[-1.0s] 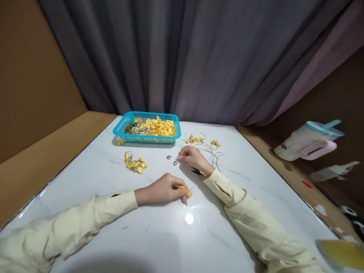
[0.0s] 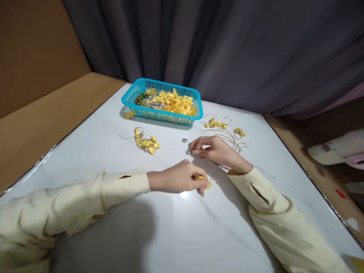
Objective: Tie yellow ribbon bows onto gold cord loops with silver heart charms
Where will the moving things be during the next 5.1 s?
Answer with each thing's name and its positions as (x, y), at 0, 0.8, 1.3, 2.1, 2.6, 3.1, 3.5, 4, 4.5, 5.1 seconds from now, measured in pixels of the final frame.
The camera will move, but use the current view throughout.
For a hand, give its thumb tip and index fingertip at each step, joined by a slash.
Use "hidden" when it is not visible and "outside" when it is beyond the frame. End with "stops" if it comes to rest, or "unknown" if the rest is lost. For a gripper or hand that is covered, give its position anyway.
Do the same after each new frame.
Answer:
yellow ribbon bow: (205, 183) (206, 183) (194, 132) (191, 143) (219, 220) (215, 219) (214, 212) (215, 225) stops
long thin gold thread: hidden hidden hidden (165, 123) (189, 175) (193, 176) (193, 176) (206, 191) (208, 197) (207, 193)
left hand: (208, 183)/(206, 193) (208, 183)/(205, 193) (194, 130)/(193, 137) (195, 140)/(194, 150) (220, 221)/(223, 231) (219, 220)/(219, 233) (215, 214)/(216, 224) (212, 230)/(203, 231) (212, 228)/(205, 229) (212, 227)/(203, 228)
right hand: (194, 151)/(198, 155) (193, 157)/(194, 159) (160, 95)/(163, 97) (162, 82)/(164, 85) (184, 145)/(190, 148) (186, 139)/(193, 142) (216, 108)/(219, 112) (199, 146)/(198, 152) (202, 152)/(193, 156) (203, 149)/(196, 153)

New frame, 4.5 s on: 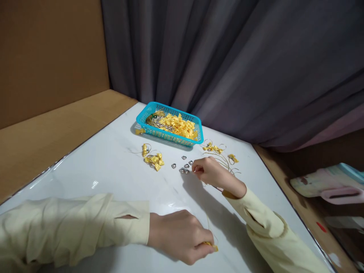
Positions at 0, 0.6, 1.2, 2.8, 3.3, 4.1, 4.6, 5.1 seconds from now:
yellow ribbon bow: (212, 246) (211, 246) (212, 246) (216, 216) (213, 195) (235, 171) (240, 177) (242, 180)
long thin gold thread: (207, 218) (206, 214) (205, 211) (295, 243) (280, 249) (254, 229) (260, 252) (257, 240)
silver heart charm: hidden hidden (191, 165) hidden (210, 197) (229, 228) (233, 225) (232, 224)
left hand: (210, 251)/(203, 252) (210, 250)/(201, 251) (210, 250)/(203, 252) (217, 214)/(210, 223) (212, 196)/(208, 200) (233, 166)/(227, 181) (235, 172)/(229, 190) (239, 175)/(233, 191)

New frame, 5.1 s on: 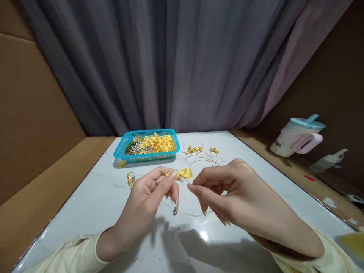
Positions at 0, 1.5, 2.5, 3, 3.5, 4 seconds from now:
yellow ribbon bow: (182, 174) (186, 176) (192, 185) (206, 218) outside (203, 215)
long thin gold thread: (195, 215) (193, 207) (189, 202) (189, 197) (200, 210) (198, 182)
silver heart charm: (175, 211) (186, 219) (191, 216) (188, 227) (195, 227) (202, 226)
left hand: (177, 171)/(180, 184) (176, 183)/(182, 189) (180, 195)/(195, 197) (189, 222)/(200, 220) outside (190, 213)/(200, 230)
right hand: (196, 187)/(201, 210) (187, 180)/(194, 186) (177, 175)/(188, 188) (172, 166)/(183, 178) (188, 150)/(186, 150) (214, 129)/(210, 131)

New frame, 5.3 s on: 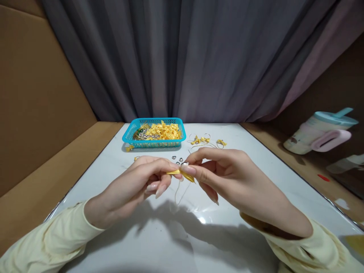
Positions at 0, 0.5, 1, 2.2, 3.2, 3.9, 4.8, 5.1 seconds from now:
yellow ribbon bow: (180, 174) (179, 168) (184, 164) (200, 186) (190, 163) (181, 162) (160, 145) (171, 155)
long thin gold thread: (178, 193) (176, 184) hidden (193, 165) (181, 185) hidden (178, 201) (176, 193)
silver heart charm: (184, 166) (186, 171) (190, 179) (193, 200) (188, 169) hidden hidden hidden
left hand: (178, 166)/(165, 185) (176, 162)/(177, 183) (169, 179)/(182, 186) (181, 181)/(191, 203) (183, 159)/(181, 173) (187, 157)/(192, 175) (163, 143)/(163, 152) (172, 153)/(172, 161)
right hand: (184, 167)/(188, 178) (193, 176)/(191, 181) (201, 190)/(192, 184) (194, 140)/(192, 142) (196, 166)/(198, 173) (183, 169)/(182, 177) unknown

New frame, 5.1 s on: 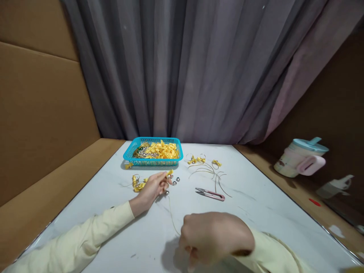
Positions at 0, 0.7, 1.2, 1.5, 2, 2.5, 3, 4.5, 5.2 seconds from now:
yellow ribbon bow: (169, 174) (183, 205) (172, 194) stops
long thin gold thread: (172, 214) (179, 225) (176, 223) stops
silver heart charm: hidden (180, 208) (177, 201) (177, 201) (177, 201) (177, 201) (177, 201) hidden hidden
gold cord loop with clasp: hidden (193, 169) (190, 170) (189, 168) (192, 174) (173, 172) (175, 169) (173, 205) (174, 202)
left hand: (170, 172)/(169, 180) (184, 199)/(181, 211) (177, 189)/(180, 181) (177, 190)/(182, 184) (172, 188)/(183, 181) (179, 190)/(184, 191) (173, 170)/(174, 176) (170, 207)/(165, 219) (173, 203)/(168, 215)
right hand: (195, 267)/(194, 270) (187, 174)/(186, 169) (191, 161)/(188, 162) (184, 175)/(183, 171) (185, 161)/(185, 163) (171, 170)/(170, 171) (179, 164)/(177, 162) (180, 203)/(179, 208) (180, 202)/(179, 207)

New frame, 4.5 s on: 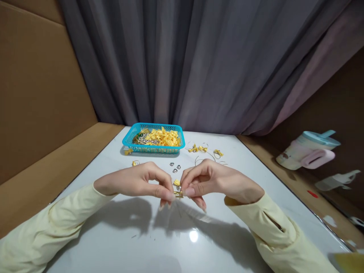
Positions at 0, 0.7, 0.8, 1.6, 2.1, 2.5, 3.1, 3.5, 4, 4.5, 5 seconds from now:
gold cord loop with clasp: (177, 194) (178, 192) (180, 191) (178, 195) (179, 195) (178, 196) (178, 190) (180, 185) (179, 194) (177, 199) (182, 183)
left hand: (174, 197)/(169, 208) (177, 192)/(172, 203) (178, 192)/(174, 203) (177, 197)/(175, 204) (178, 196)/(176, 208) (176, 198)/(172, 208) (179, 189)/(172, 203) (178, 186)/(173, 200) (179, 194)/(174, 209) (175, 201)/(168, 217) (181, 179)/(179, 190)
right hand: (186, 193)/(184, 198) (186, 192)/(185, 197) (186, 191)/(184, 196) (181, 196)/(181, 201) (182, 196)/(182, 200) (180, 197)/(181, 201) (178, 189)/(182, 196) (178, 189)/(179, 192) (179, 196)/(177, 199) (183, 198)/(176, 203) (192, 180)/(181, 188)

